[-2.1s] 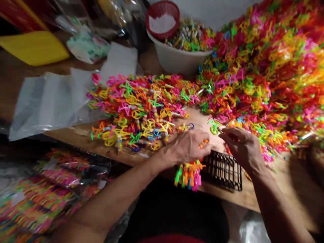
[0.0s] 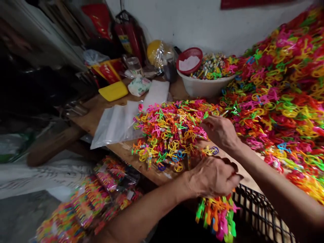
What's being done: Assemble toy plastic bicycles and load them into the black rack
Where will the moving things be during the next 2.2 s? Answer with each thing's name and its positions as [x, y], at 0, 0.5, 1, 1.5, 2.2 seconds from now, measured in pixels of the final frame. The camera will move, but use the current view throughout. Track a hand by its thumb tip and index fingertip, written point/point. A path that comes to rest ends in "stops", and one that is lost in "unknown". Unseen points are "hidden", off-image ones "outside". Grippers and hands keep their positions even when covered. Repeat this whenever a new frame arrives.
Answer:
red, yellow and green toy bicycle: hidden [224, 126] [266, 159] [242, 153] [249, 182]
left hand: [240, 177]/[233, 175] [239, 175]/[231, 174] [242, 174]/[239, 175] [243, 176]/[243, 175] [242, 174]/[244, 167]
right hand: [201, 122]/[202, 125] [221, 130]/[229, 141] [254, 157]/[262, 171] [255, 163]/[250, 164] [241, 186]/[235, 186]

